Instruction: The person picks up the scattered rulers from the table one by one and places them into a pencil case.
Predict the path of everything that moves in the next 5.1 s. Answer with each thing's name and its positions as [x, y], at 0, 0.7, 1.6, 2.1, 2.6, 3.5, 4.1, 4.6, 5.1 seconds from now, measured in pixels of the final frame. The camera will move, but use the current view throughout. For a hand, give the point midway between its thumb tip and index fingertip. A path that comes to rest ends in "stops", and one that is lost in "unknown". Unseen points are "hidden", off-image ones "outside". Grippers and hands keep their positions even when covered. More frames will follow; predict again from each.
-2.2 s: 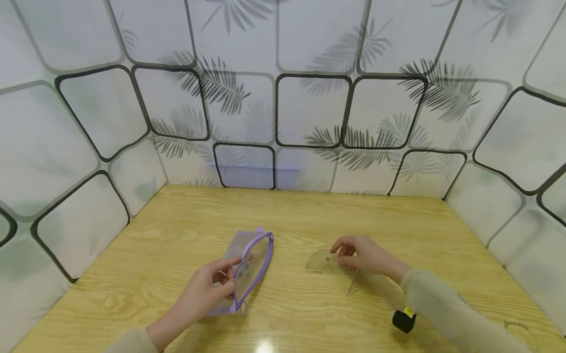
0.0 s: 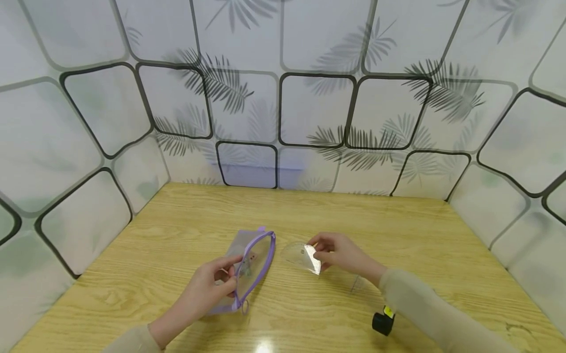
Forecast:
clear plastic protractor: [302, 257] [289, 254] [263, 254] [254, 258] [250, 261] [249, 260] hidden hidden hidden
right hand: [310, 251] [293, 249] [273, 248] [261, 252] [255, 257] [257, 256] [258, 253] [266, 249] [275, 249]

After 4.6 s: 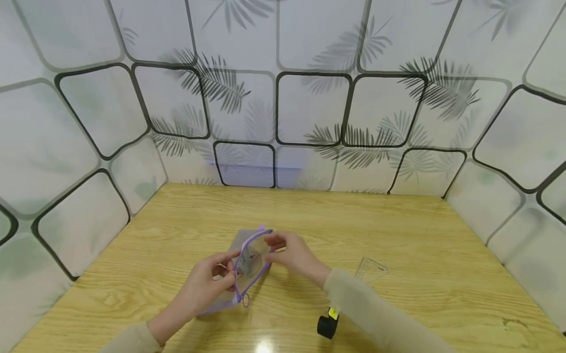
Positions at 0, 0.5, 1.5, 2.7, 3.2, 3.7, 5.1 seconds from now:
right hand: [264, 248] [274, 248] [291, 246] [323, 250] [337, 248] [344, 249] [361, 265]

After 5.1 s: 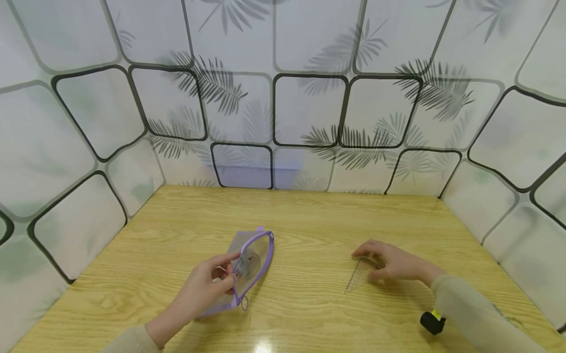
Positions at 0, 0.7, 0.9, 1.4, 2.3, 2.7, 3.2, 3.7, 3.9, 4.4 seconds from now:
clear triangle ruler: [363, 272] [362, 271] [362, 271] [362, 271] [361, 271] [359, 268] [360, 262] [360, 261] [356, 261] [344, 258]
right hand: [358, 265] [361, 267] [361, 267] [361, 266] [363, 268] [363, 267] [362, 261] [361, 261] [356, 259] [344, 255]

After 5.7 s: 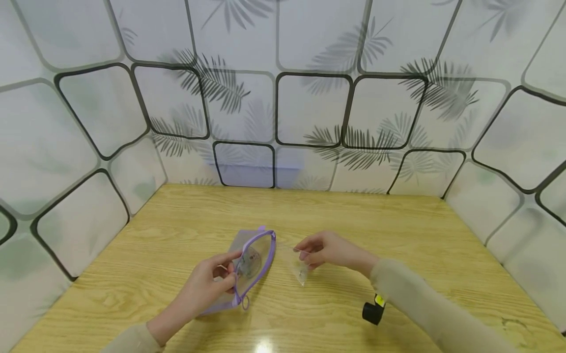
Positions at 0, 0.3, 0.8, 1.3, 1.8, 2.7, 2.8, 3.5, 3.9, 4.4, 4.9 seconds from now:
clear triangle ruler: [297, 262] [288, 259] [271, 258] [259, 258] [253, 260] [253, 261] [251, 261] [250, 262] hidden hidden hidden
left hand: [238, 265] [239, 264] [238, 264] [238, 264] [237, 263] [238, 263] [237, 263] [237, 263] [237, 263] [240, 264] [250, 267]
right hand: [300, 255] [291, 253] [279, 250] [268, 253] [259, 253] [262, 251] [260, 253] [258, 256] [259, 255] [265, 250] [286, 245]

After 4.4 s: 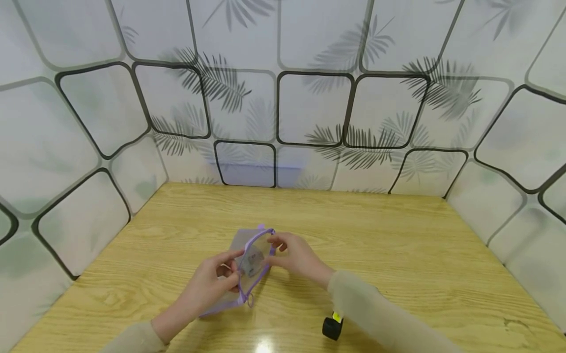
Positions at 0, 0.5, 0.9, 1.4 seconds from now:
left hand: [241, 263] [251, 266] [258, 271] unknown
right hand: [266, 249] [287, 245] [305, 241] unknown

